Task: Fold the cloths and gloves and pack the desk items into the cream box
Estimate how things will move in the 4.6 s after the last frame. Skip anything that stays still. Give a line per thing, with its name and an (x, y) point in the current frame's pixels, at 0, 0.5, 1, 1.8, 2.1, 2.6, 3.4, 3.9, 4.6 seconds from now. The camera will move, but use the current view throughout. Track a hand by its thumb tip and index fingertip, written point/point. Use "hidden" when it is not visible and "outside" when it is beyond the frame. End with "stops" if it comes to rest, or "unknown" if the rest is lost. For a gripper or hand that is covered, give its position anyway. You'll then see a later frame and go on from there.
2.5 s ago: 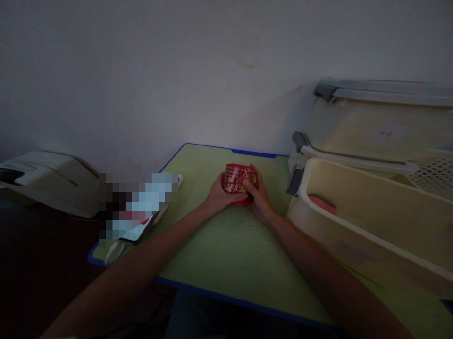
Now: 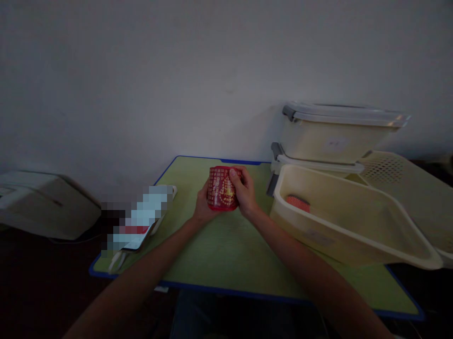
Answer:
red canister with gold lettering: (223, 188) (216, 199) (230, 210) (267, 164) (330, 178) (345, 214) (336, 222) (331, 222) (335, 220)
right hand: (229, 170)/(229, 171) (203, 183)/(218, 177) (217, 203)/(212, 185) (266, 144)/(256, 147) (335, 159)/(317, 156) (352, 215)/(335, 192) (346, 229)/(331, 203) (340, 230)/(326, 207) (351, 232)/(325, 197)

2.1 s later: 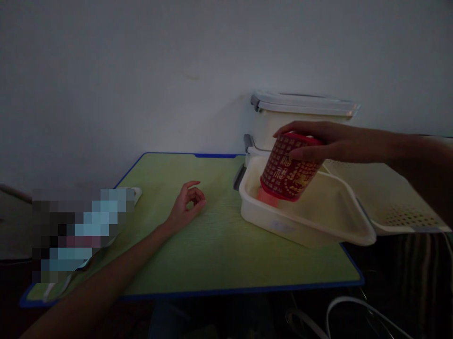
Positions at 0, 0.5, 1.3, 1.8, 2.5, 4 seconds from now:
red canister with gold lettering: (292, 168) (307, 200) (302, 208) (297, 208) (300, 205) (300, 204)
left hand: (206, 200)/(200, 184) (207, 202)/(204, 187) (206, 203)/(207, 191) (207, 204)/(208, 193) (209, 204)/(209, 198) (270, 98)/(256, 93)
right hand: (288, 149)/(275, 147) (309, 202)/(297, 181) (306, 215)/(295, 191) (302, 216)/(291, 196) (310, 217)/(290, 185) (370, 104)/(353, 108)

